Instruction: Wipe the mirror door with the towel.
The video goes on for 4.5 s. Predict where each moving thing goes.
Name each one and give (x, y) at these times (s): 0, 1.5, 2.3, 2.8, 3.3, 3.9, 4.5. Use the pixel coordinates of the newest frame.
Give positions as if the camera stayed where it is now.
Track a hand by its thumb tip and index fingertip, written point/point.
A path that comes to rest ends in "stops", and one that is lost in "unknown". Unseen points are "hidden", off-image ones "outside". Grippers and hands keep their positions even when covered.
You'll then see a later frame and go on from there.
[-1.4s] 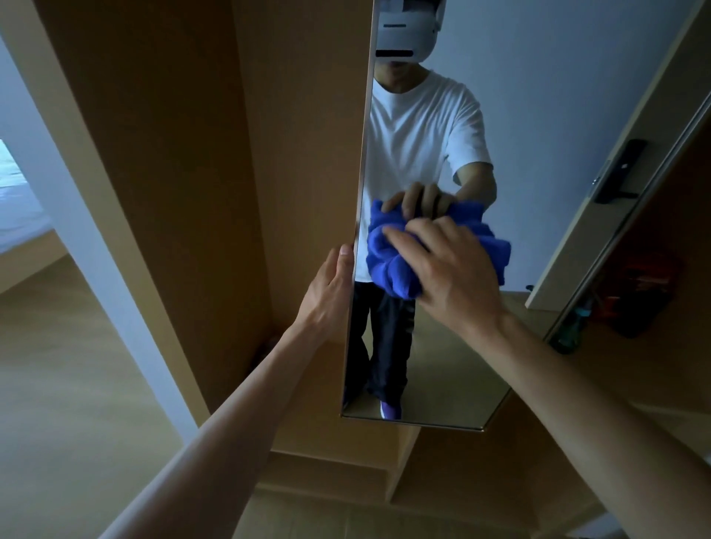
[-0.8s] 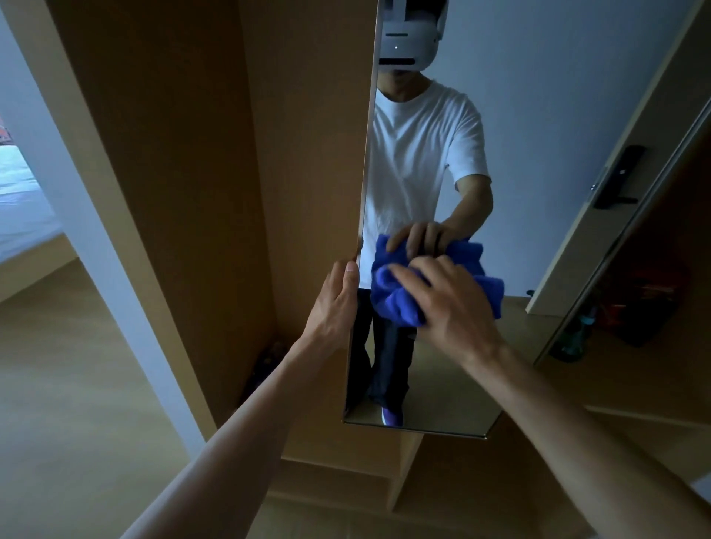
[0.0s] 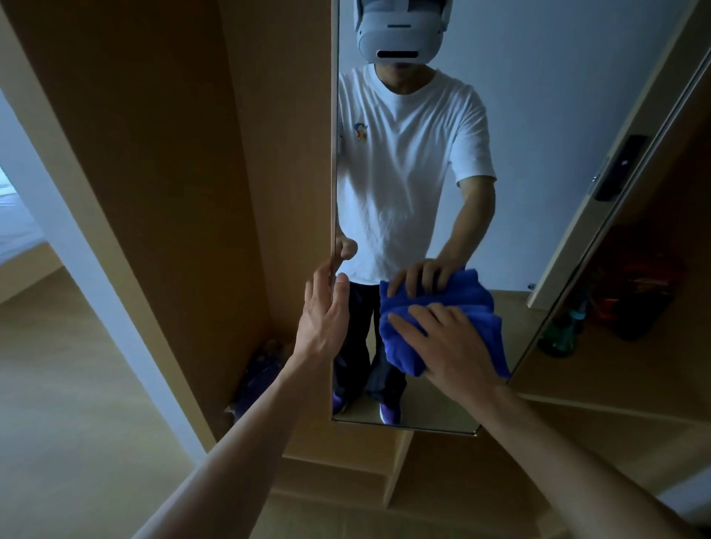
blue towel: (439, 340) (476, 332) (562, 271) (533, 341) (560, 283) (550, 297) (396, 290)
left hand: (338, 273)/(335, 255) (368, 294)/(332, 267) (373, 295)/(325, 271) (372, 299)/(324, 273) (369, 303)/(325, 273) (366, 311)/(328, 272) (337, 293)/(346, 263)
right hand: (418, 353)/(398, 316) (455, 338)/(436, 305) (535, 269)/(524, 232) (513, 346)/(495, 311) (564, 293)/(577, 250) (543, 300)/(568, 278) (393, 303)/(419, 267)

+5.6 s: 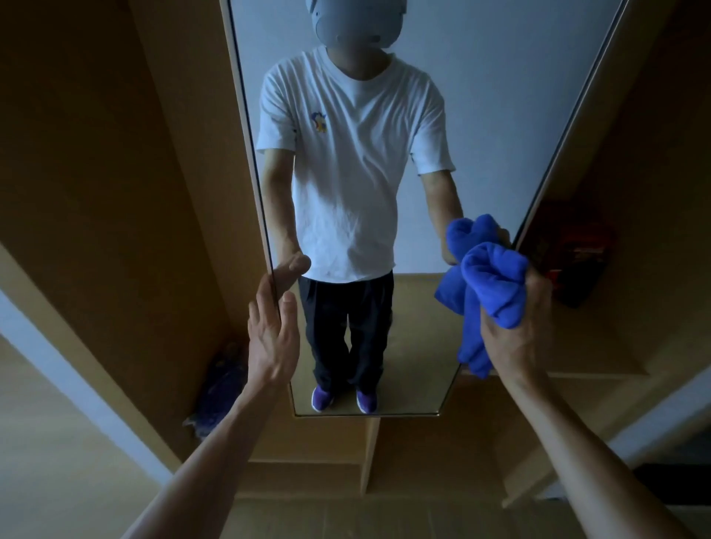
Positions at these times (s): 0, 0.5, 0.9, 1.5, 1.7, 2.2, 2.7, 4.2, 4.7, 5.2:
blue towel: (491, 289) (426, 283) (358, 289) (340, 363) (342, 348) (342, 329) (337, 350) (405, 331) (422, 373) (448, 328)
left hand: (285, 292)/(267, 271) (272, 292)/(285, 259) (260, 291)/(274, 264) (263, 298)/(286, 302) (265, 300)/(279, 285) (263, 297)/(290, 301) (262, 303)/(287, 294) (282, 324)/(276, 305) (289, 326)/(275, 306) (307, 329)/(273, 317)
right hand: (484, 285)/(510, 274) (428, 285)/(441, 269) (338, 301)/(322, 257) (327, 379)/(297, 347) (322, 368)/(301, 324) (317, 354)/(297, 307) (321, 374)/(305, 327) (394, 333)/(374, 307) (407, 392)/(387, 360) (434, 335)/(419, 303)

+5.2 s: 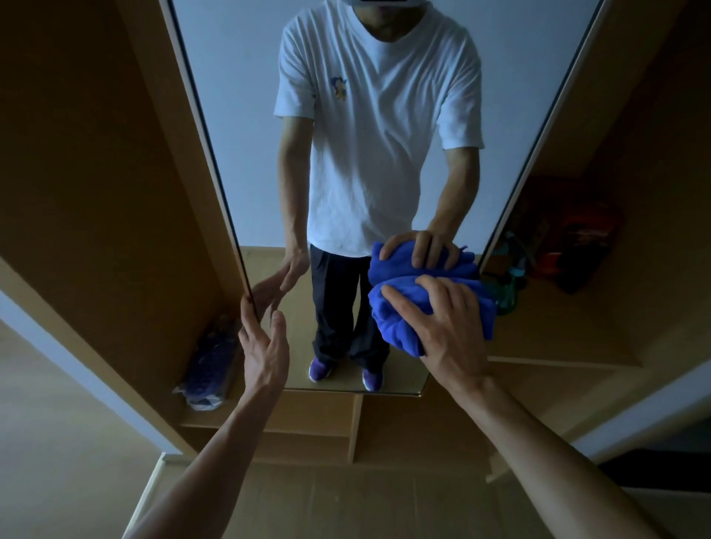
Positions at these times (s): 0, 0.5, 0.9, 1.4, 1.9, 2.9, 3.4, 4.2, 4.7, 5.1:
blue towel: (424, 311) (426, 357) (428, 317) (377, 341) (314, 320) (355, 334) (325, 333) (275, 332) (322, 338) (323, 340)
left hand: (278, 307)/(245, 292) (281, 308)/(247, 290) (271, 309)/(246, 292) (259, 308)/(256, 292) (231, 303)/(260, 294) (241, 308)/(260, 311) unknown
right hand: (410, 318)/(394, 284) (409, 367)/(389, 341) (412, 318)/(398, 285) (362, 344)/(339, 319) (297, 330)/(283, 292) (359, 344)/(370, 324) unknown

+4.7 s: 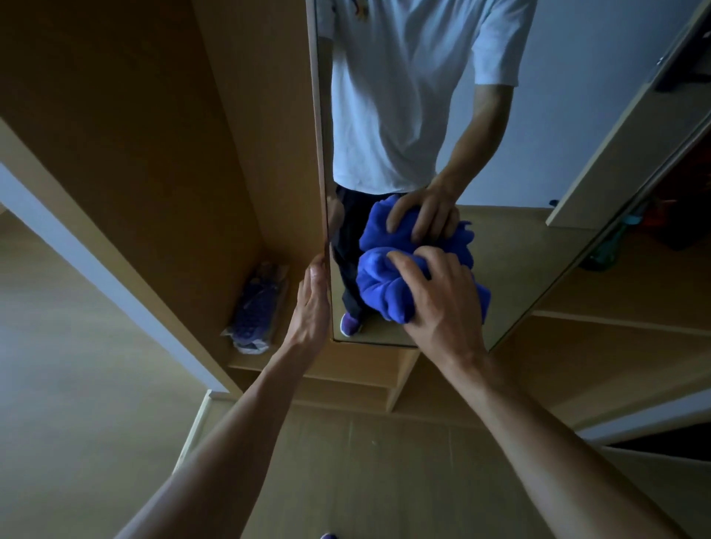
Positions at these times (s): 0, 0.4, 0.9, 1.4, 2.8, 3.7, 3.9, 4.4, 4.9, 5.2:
blue towel: (411, 284) (410, 287) (368, 295) (361, 318) (364, 314) (381, 320) (410, 300) (430, 306) (452, 308) (478, 292)
left hand: (315, 258)/(335, 242) (315, 272)/(325, 255) (311, 279)/(340, 275) (311, 290)/(341, 280) (314, 305)/(347, 288) (335, 307)/(342, 289) (342, 307)/(342, 288) (353, 321)/(340, 290) (361, 323)/(335, 282) (362, 321)/(326, 279)
right hand: (393, 304)/(398, 254) (397, 294)/(398, 256) (350, 300)/(354, 269) (355, 334)/(351, 291) (356, 316)/(349, 298) (374, 320)/(362, 306) (398, 299)/(386, 281) (421, 307)/(405, 291) (440, 310)/(431, 289) (467, 290)/(463, 265)

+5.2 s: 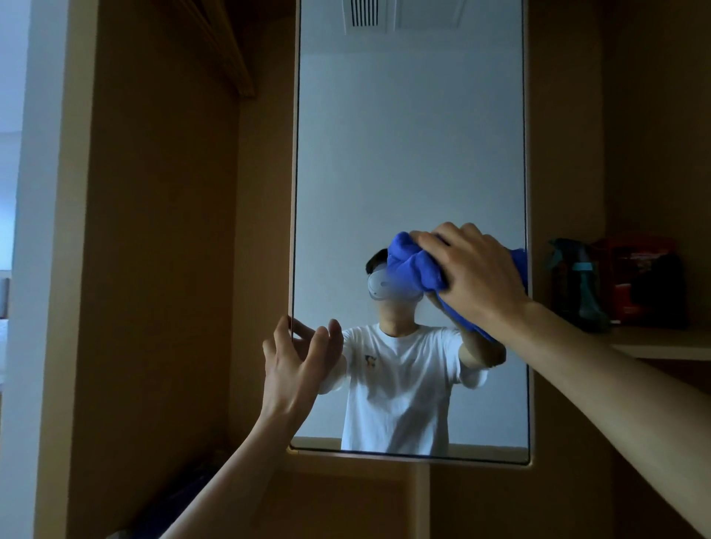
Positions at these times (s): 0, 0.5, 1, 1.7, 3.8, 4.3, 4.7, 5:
blue towel: (444, 270) (446, 381) (489, 271) (509, 313) (451, 311) (494, 336) (359, 358) (327, 362)
left hand: (323, 329)/(289, 314) (333, 342)/(287, 319) (331, 345)/(287, 318) (330, 348)/(286, 320) (307, 327)/(288, 308) (294, 336)/(279, 306) (274, 339)/(283, 319) (251, 340)/(292, 330)
right hand: (432, 265)/(418, 236) (442, 387)/(412, 356) (480, 266)/(464, 232) (507, 308)/(516, 280) (446, 298)/(466, 270) (488, 328)/(519, 314) (364, 345)/(379, 324) (323, 361)/(314, 341)

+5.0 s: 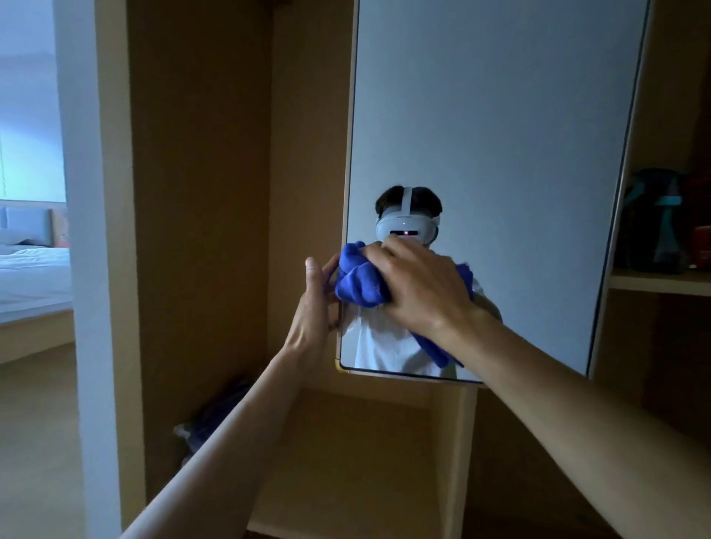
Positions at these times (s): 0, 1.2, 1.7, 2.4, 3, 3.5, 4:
blue towel: (387, 284) (436, 300) (437, 365) (507, 303) (514, 377) (565, 331) (540, 380)
left hand: (310, 258)/(347, 252) (348, 304)/(349, 284) (358, 320)/(353, 297) (379, 340)/(336, 308) (389, 347)/(337, 310) stops
right hand: (383, 283)/(374, 263) (431, 302)/(409, 267) (421, 367)/(402, 336) (500, 305)/(481, 269) (500, 377)/(476, 346) (560, 328)/(541, 294) (549, 398)/(546, 352)

